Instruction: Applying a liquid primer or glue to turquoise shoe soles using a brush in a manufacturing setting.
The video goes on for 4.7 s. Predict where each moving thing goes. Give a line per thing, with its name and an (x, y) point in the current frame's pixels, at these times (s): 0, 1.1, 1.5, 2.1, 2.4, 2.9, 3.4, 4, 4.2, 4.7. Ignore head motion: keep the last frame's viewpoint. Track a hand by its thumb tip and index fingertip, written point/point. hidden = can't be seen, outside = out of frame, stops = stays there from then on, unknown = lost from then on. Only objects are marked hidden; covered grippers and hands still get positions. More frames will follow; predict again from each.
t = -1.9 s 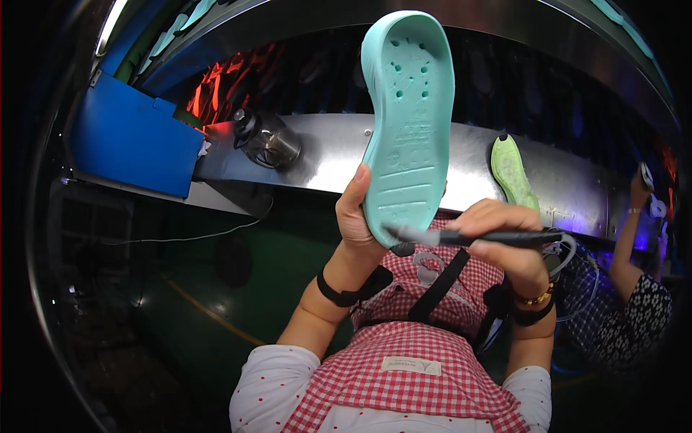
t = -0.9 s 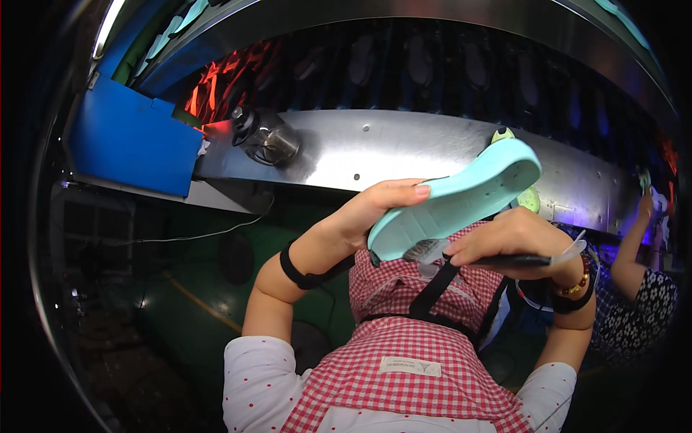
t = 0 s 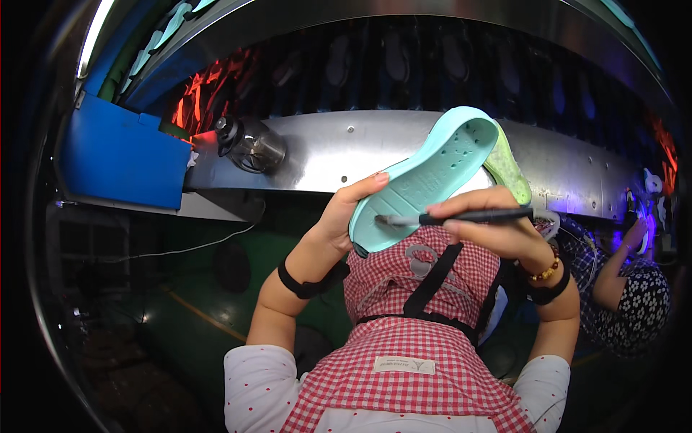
black-handled glue brush: (454, 218) (504, 195) (493, 188) (494, 186) (499, 195) (518, 184) (464, 198) (456, 246) (460, 211) (447, 246)
turquoise shoe sole: (427, 181) outside (187, 7) stops
turquoise shoe sole: hidden outside outside outside outside outside (411, 206) (391, 190) (400, 202) (381, 197)
left hand: (383, 175)/(411, 170) outside outside outside outside (323, 48)/(358, 28) (363, 173)/(425, 170) (350, 170)/(401, 161) (354, 170)/(414, 163) (326, 173)/(397, 153)
right hand: (456, 229)/(441, 210) (519, 203)/(512, 189) (506, 193)/(499, 180) (507, 192)/(501, 178) (511, 202)/(505, 189) (523, 197)/(524, 174) (464, 200)/(460, 189) (437, 250)/(432, 235) (453, 225)/(444, 212) (440, 257)/(428, 239)

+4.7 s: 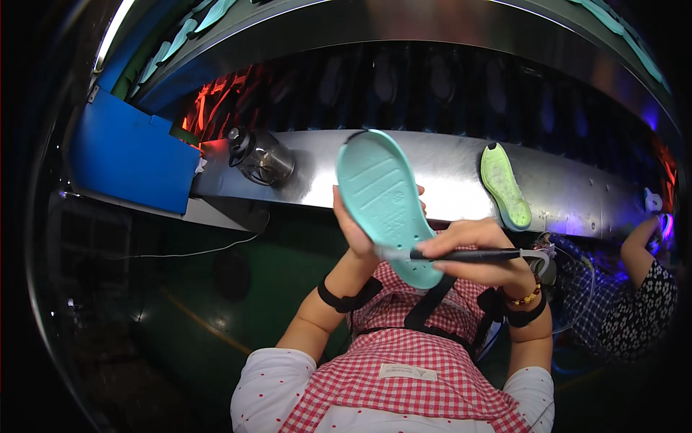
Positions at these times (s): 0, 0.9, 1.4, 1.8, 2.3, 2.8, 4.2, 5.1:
black-handled glue brush: (449, 255) (457, 244) (461, 254) (473, 268) (484, 277) (460, 252) (460, 256) (442, 262)
turquoise shoe sole: (387, 208) (353, 173) (444, 178) (451, 213) (422, 219) (395, 215) (361, 185) (391, 145)
left hand: (335, 183)/(404, 167) (286, 176)/(358, 135) (380, 195)/(419, 185) (402, 216)/(434, 211) (369, 209)/(407, 209) (339, 173)/(405, 168) (273, 176)/(351, 133) (334, 172)/(394, 148)
right hand: (442, 266)/(431, 248) (464, 251)/(455, 233) (459, 277)/(448, 257) (470, 284)/(458, 274) (482, 285)/(470, 275) (459, 267)/(453, 247) (463, 268)/(453, 250) (448, 269)/(440, 252)

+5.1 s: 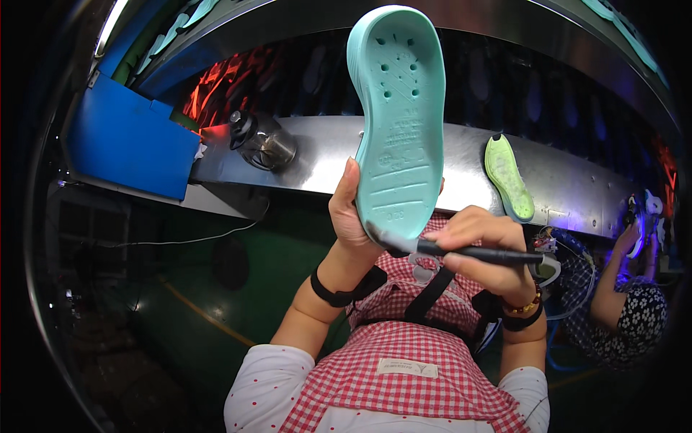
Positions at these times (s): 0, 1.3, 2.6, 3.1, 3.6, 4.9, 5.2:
black-handled glue brush: (449, 250) (478, 283) (521, 199) (516, 204) (504, 202) (501, 206) (507, 209)
turquoise shoe sole: (398, 130) (453, 207) (424, 105) outside stops
left hand: (340, 155)/(401, 133) (416, 192)/(442, 195) (370, 105)/(418, 104) outside outside outside outside
right hand: (455, 257)/(447, 239) (474, 289)/(462, 282) (531, 211)/(526, 191) (527, 209)/(523, 196) (511, 205)/(506, 196) (506, 209)/(503, 199) (514, 211)/(511, 200)

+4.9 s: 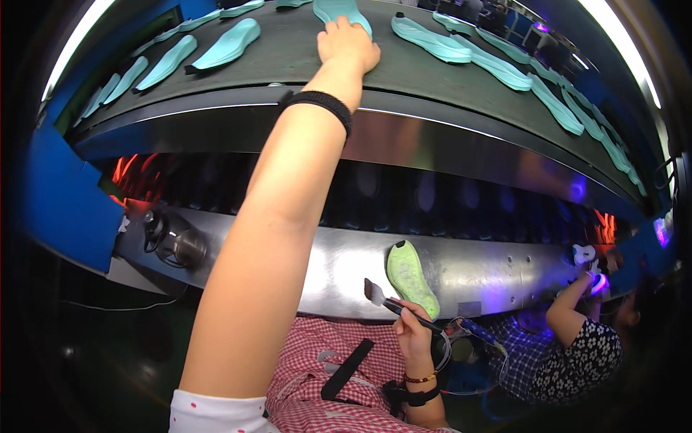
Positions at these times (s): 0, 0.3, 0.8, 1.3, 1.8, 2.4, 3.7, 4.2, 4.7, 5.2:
black-handled glue brush: (399, 310) (404, 313) (413, 309) (370, 338) (346, 304) (350, 356) (344, 361) (341, 357) (341, 389) (356, 395)
turquoise shoe sole: (341, 14) (344, 21) (292, 101) (314, 326) (319, 334) (303, 328) (245, 313) (262, 295) (327, 329) (322, 350)
left hand: (374, 46)/(351, 26) (363, 50)/(348, 40) (248, 101)/(257, 94) (285, 299)/(325, 300) (286, 306)/(328, 304) (263, 298)/(312, 294) (192, 304)/(252, 276) (222, 323)/(275, 286) (279, 324)/(318, 309) (285, 340)/(323, 329)
right hand: (404, 312)/(401, 302) (411, 314)/(408, 304) (413, 316)/(415, 300) (375, 341)/(373, 329) (340, 307)/(340, 295) (345, 362)/(338, 350) (343, 379)/(335, 367) (353, 362)/(346, 350) (342, 398)/(330, 386) (358, 407)/(346, 402)

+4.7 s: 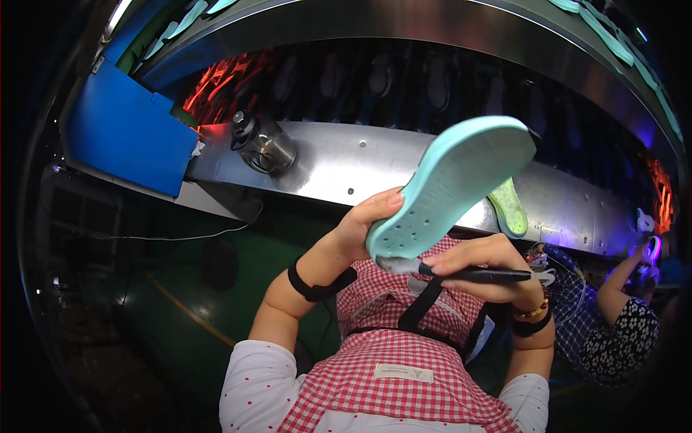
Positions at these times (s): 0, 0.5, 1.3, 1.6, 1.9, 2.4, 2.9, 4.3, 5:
black-handled glue brush: (454, 272) (471, 276) (473, 273) (467, 279) (459, 233) (451, 290) (462, 247) (447, 229) (459, 241)
turquoise shoe sole: (452, 189) (440, 221) (412, 220) (381, 197) (400, 227) (377, 206) (378, 201) (413, 159) (423, 138)
left hand: (395, 192)/(430, 186) (399, 210)/(431, 213) (359, 198)/(392, 198) (332, 166)/(383, 155) (347, 182)/(409, 178) (313, 178)/(381, 164) (300, 176)/(386, 158) (356, 183)/(415, 166) (368, 163)/(416, 151)
right hand: (452, 285)/(443, 267) (470, 295)/(461, 285) (471, 282)/(466, 274) (463, 292)/(459, 272) (455, 239)/(449, 223) (449, 294)/(442, 283) (451, 271)/(445, 252) (460, 232)/(452, 217) (463, 250)/(458, 230)

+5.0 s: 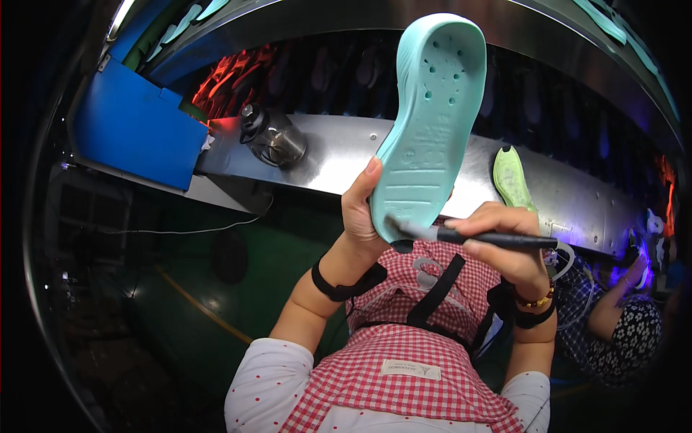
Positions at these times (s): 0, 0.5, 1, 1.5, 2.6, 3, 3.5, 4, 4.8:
black-handled glue brush: (467, 236) (476, 255) (488, 269) (498, 239) (514, 182) (467, 189) (497, 209) (517, 205) (499, 204)
turquoise shoe sole: (430, 130) (451, 155) (467, 203) (450, 206) (439, 181) (436, 179) (415, 46) outside outside
left hand: (374, 155)/(424, 144) (391, 163)/(434, 154) (439, 185)/(460, 188) (423, 193)/(441, 192) (409, 177)/(433, 176) (420, 178)/(438, 168) (364, 35)/(401, 31) outside outside
right hand: (472, 245)/(466, 225) (473, 275)/(467, 258) (492, 277)/(481, 270) (509, 258)/(494, 250) (510, 183)/(509, 169) (455, 199)/(469, 171) (531, 217)/(505, 201) (544, 220)/(529, 205) (526, 215)/(510, 203)

